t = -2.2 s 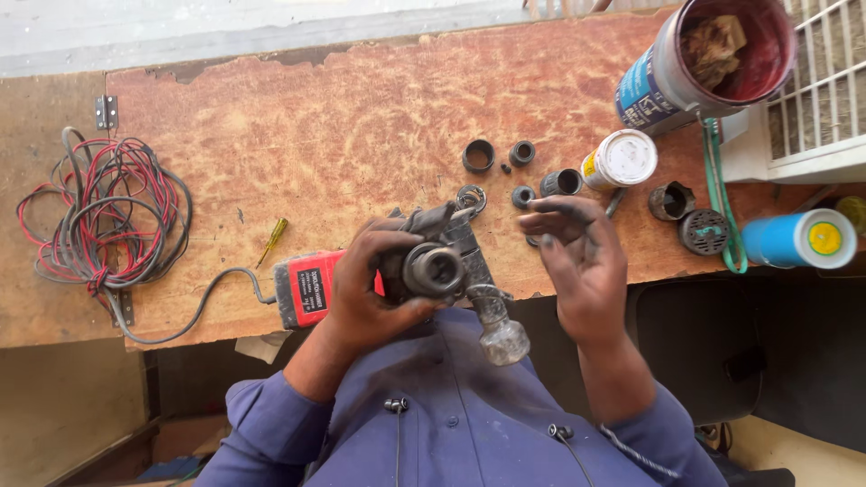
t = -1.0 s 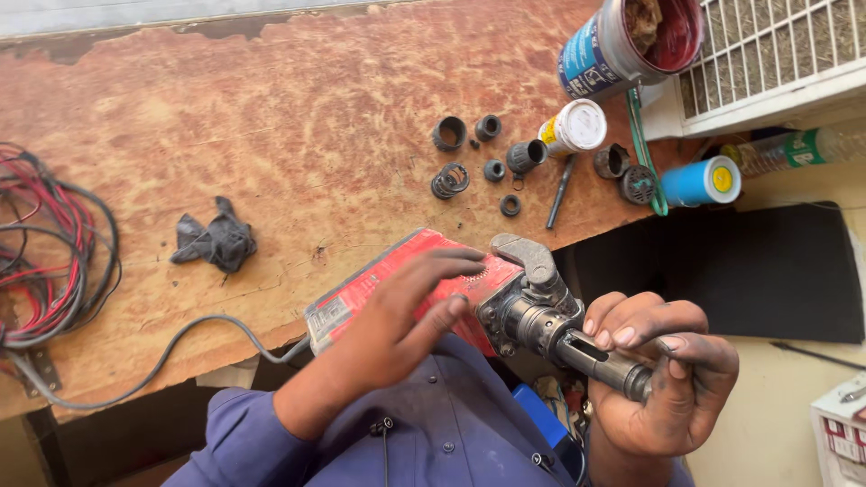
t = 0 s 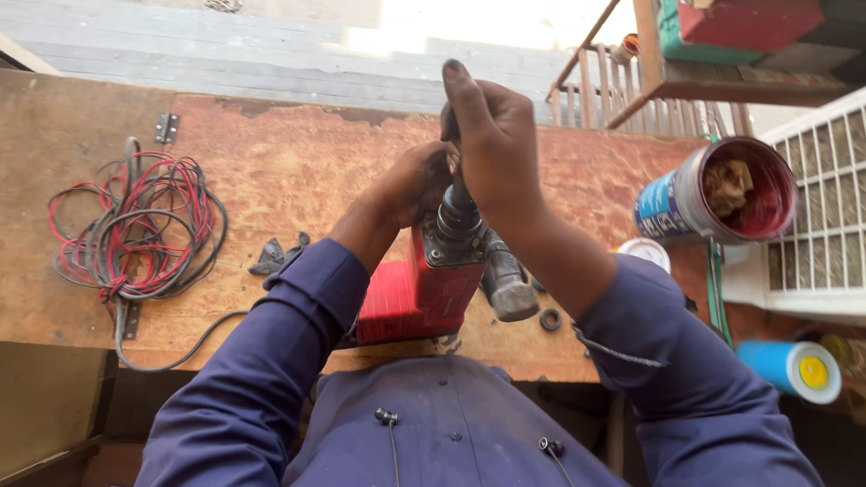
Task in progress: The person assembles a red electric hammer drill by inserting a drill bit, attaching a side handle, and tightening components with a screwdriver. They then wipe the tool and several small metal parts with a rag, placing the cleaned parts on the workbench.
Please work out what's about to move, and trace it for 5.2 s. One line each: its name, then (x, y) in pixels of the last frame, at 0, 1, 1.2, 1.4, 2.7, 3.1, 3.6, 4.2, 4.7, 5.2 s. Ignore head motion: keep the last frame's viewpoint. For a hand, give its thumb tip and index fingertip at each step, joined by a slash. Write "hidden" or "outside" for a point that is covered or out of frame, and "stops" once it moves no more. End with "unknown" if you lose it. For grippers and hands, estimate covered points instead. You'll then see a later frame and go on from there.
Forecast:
red electric hammer drill: (436, 277) (446, 205) (448, 210) (448, 216) (373, 393) outside (145, 448) (98, 448) (398, 373) (450, 374)
left hand: (468, 125)/(486, 144) (458, 132)/(465, 147) (425, 105)/(431, 128) (458, 164)/(444, 161) (289, 280)/(324, 290) (117, 341)/(157, 310) (4, 417)/(45, 374) (157, 300)/(169, 287) (257, 200)/(273, 213) (466, 293)/(463, 288)
right hand: (457, 68)/(450, 130) (470, 22)/(478, 67) (474, 25)/(477, 70) (483, 33)/(484, 78) (405, 297)/(415, 330) outside/(46, 421) outside (10, 357)/(85, 363) (456, 361)/(467, 394) outside

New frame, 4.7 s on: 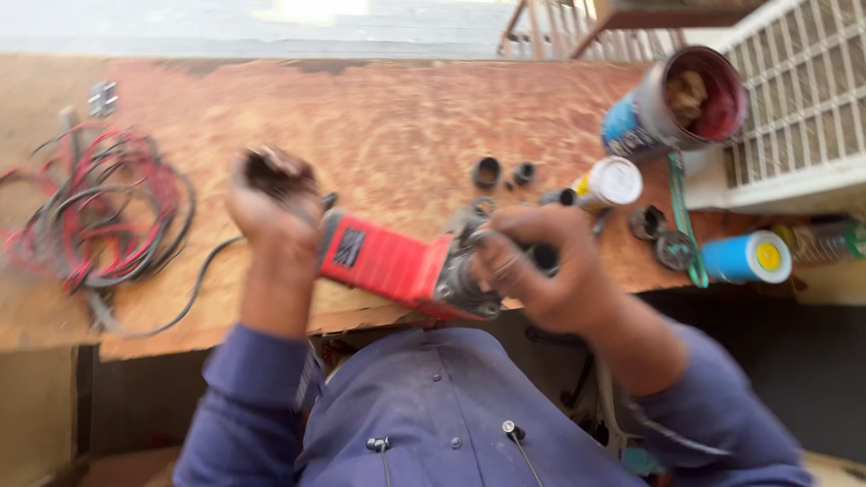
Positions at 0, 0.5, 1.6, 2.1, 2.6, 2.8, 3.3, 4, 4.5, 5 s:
red electric hammer drill: (426, 271) (466, 284) (418, 309) (434, 290) (445, 262) (451, 276) (442, 256) (467, 244) (463, 257) (480, 270)
left hand: (235, 144)/(256, 154) (455, 232)/(451, 229) (509, 248)/(515, 251) (433, 233)/(436, 219) (420, 304)/(418, 250) (441, 305)/(425, 246) (461, 295)/(429, 227) (466, 285)/(431, 239) (443, 295)/(434, 260) (341, 249)/(345, 249)
right hand: (483, 245)/(495, 280) (439, 404)/(440, 393) (367, 403)/(377, 408) (392, 399)/(404, 397) (482, 325)/(505, 316) (524, 310)/(534, 288) (609, 240)/(606, 189) (512, 248)/(526, 198) (505, 255)/(523, 206) (513, 293)/(528, 244)

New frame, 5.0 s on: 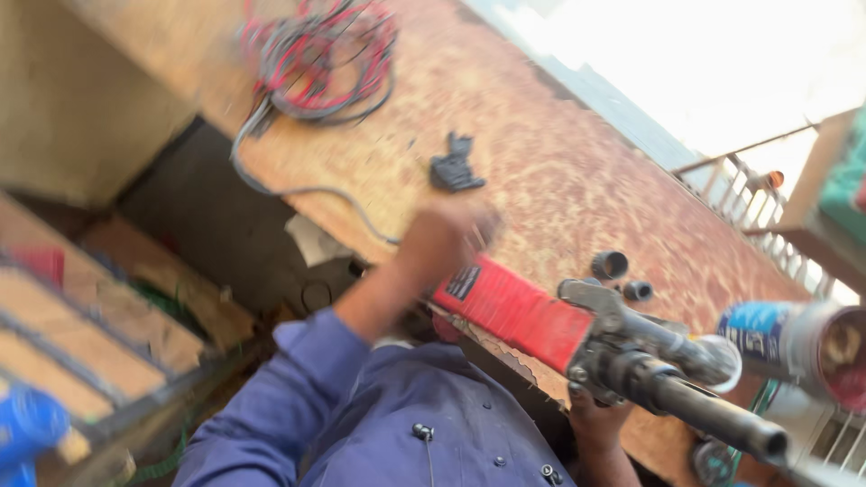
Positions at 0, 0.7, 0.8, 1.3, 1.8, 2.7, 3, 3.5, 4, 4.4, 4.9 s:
red electric hammer drill: (562, 335) (526, 319) (529, 312) (590, 331) (587, 320) (504, 303) (528, 304) (623, 317) (634, 321) (535, 324) (523, 266)
dark grey rag: (455, 165) (489, 147) (538, 152) (598, 321) (629, 331) (743, 331) (698, 217) (691, 376) (690, 347) (669, 340) (448, 185)
left hand: (492, 226)/(494, 229) (546, 95)/(528, 99) (592, 145)/(577, 129) (599, 387)/(691, 309) (702, 404)/(727, 324) outside (835, 222)/(840, 173) (689, 405)/(785, 422) (737, 440)/(845, 457) (783, 361)/(809, 318) (472, 185)/(481, 169)
right hand: (577, 377)/(620, 350) (546, 377)/(628, 355) (545, 361)/(650, 354) (541, 333)/(655, 331) (542, 337)/(629, 321) (533, 337)/(649, 327) (530, 340)/(661, 337) (548, 347)/(640, 326) (578, 336)/(623, 316) (553, 354)/(646, 336) (548, 292)/(603, 270)

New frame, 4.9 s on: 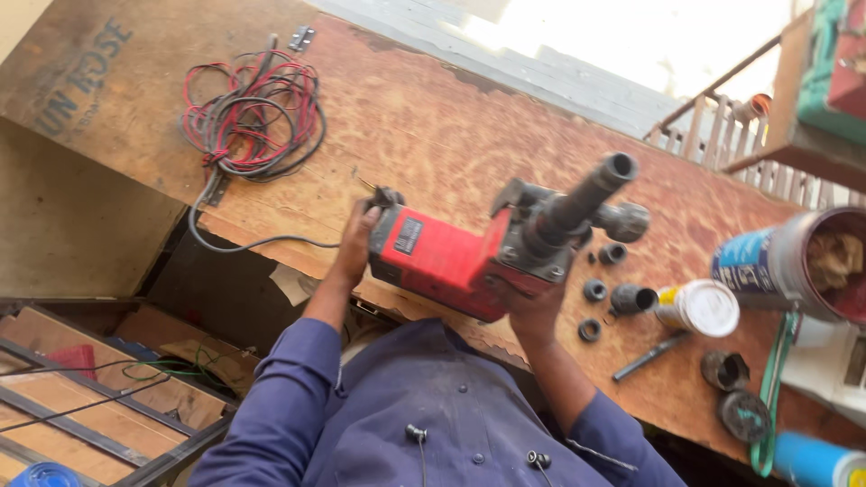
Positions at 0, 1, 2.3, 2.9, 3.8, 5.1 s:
red electric hammer drill: (474, 257) (417, 242) (415, 226) stops
dark grey rag: (384, 200) (342, 161) (508, 289) (511, 345) (470, 475) (501, 373)
left hand: (386, 195)/(396, 178) (318, 140)/(331, 143) (497, 287)/(517, 271) (437, 351)/(424, 334) outside/(482, 436) (528, 370)/(517, 344)
right hand: (493, 276)/(540, 241) (471, 170)/(477, 171) (558, 316)/(529, 289) (527, 368)/(535, 353) (475, 471)/(484, 454) (524, 376)/(536, 339)

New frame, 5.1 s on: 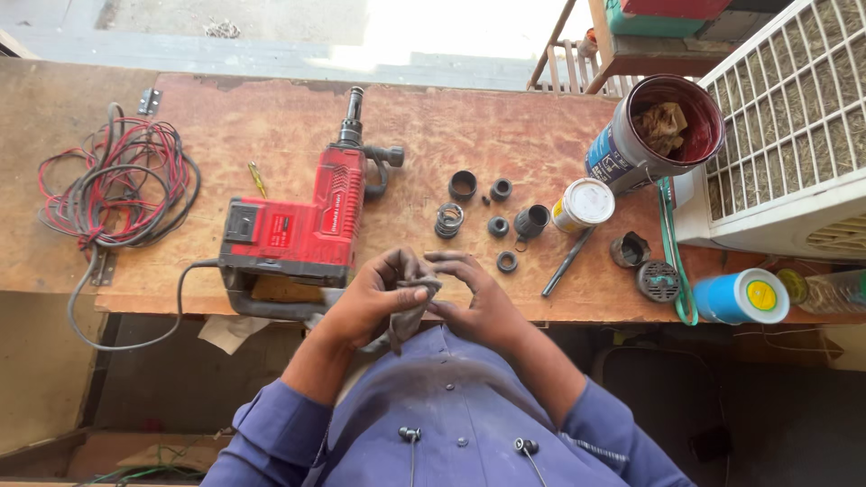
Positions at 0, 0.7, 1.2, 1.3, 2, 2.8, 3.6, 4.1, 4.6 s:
dark grey rag: (403, 308) (426, 236) (444, 259) (438, 262) (498, 225) (496, 254) (421, 280) (383, 265) (348, 269)
left hand: (423, 295)/(409, 278) (403, 254)/(399, 237) (379, 249)/(397, 255) (398, 222)/(413, 226) (490, 299)/(506, 231) (498, 212)/(483, 234) (432, 283)/(438, 276) (377, 253)/(385, 239) (340, 269)/(349, 255)
right hand: (432, 307)/(432, 272) (466, 240)/(454, 222) (489, 232)/(479, 228) (485, 227)/(476, 224) (535, 189)/(474, 200) (514, 224)/(457, 231) (511, 282)/(516, 259) (468, 228)/(475, 226) (451, 204)/(459, 205)

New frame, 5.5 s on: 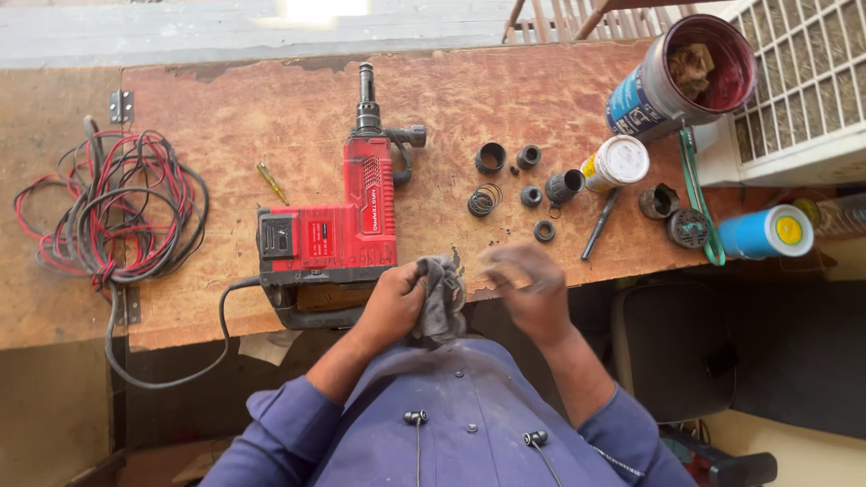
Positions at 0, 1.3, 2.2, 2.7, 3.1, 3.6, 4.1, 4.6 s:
dark grey rag: (438, 298) (480, 289) (549, 269) (516, 247) (548, 269) (555, 290) (541, 263) (549, 278)
flat metal ring washer: hidden hidden hidden (563, 248) (561, 247) (576, 259) (581, 259) (571, 260)
left hand: (435, 276)/(443, 274) (471, 273)/(464, 258) (538, 276)/(541, 268) (492, 251)/(492, 223) (542, 266)/(536, 250) (568, 273)/(566, 263) (524, 248)/(524, 237) (534, 249)/(542, 249)
right hand: (488, 274)/(488, 260) (499, 276)/(485, 265) (544, 277)/(531, 268) (569, 259)/(550, 238) (560, 258)/(548, 248) (573, 265)/(556, 272) (588, 261)/(566, 241) (569, 266)/(547, 255)

